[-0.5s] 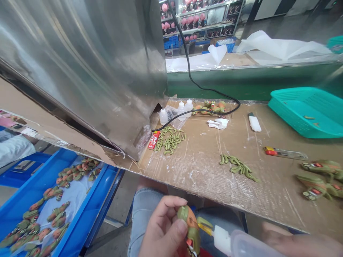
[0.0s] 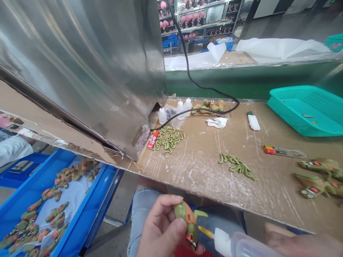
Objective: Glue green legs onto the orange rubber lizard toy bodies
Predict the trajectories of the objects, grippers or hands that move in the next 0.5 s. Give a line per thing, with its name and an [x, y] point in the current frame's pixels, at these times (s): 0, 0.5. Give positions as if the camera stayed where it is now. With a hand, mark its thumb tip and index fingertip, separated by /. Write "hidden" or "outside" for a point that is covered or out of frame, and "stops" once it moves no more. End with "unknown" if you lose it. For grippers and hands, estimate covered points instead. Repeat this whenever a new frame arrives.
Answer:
orange and green lizard toy: [187, 222] [183, 214]
green rubber leg: [201, 213] [194, 204]
left hand: [184, 220]/[181, 201] [178, 208]/[177, 194]

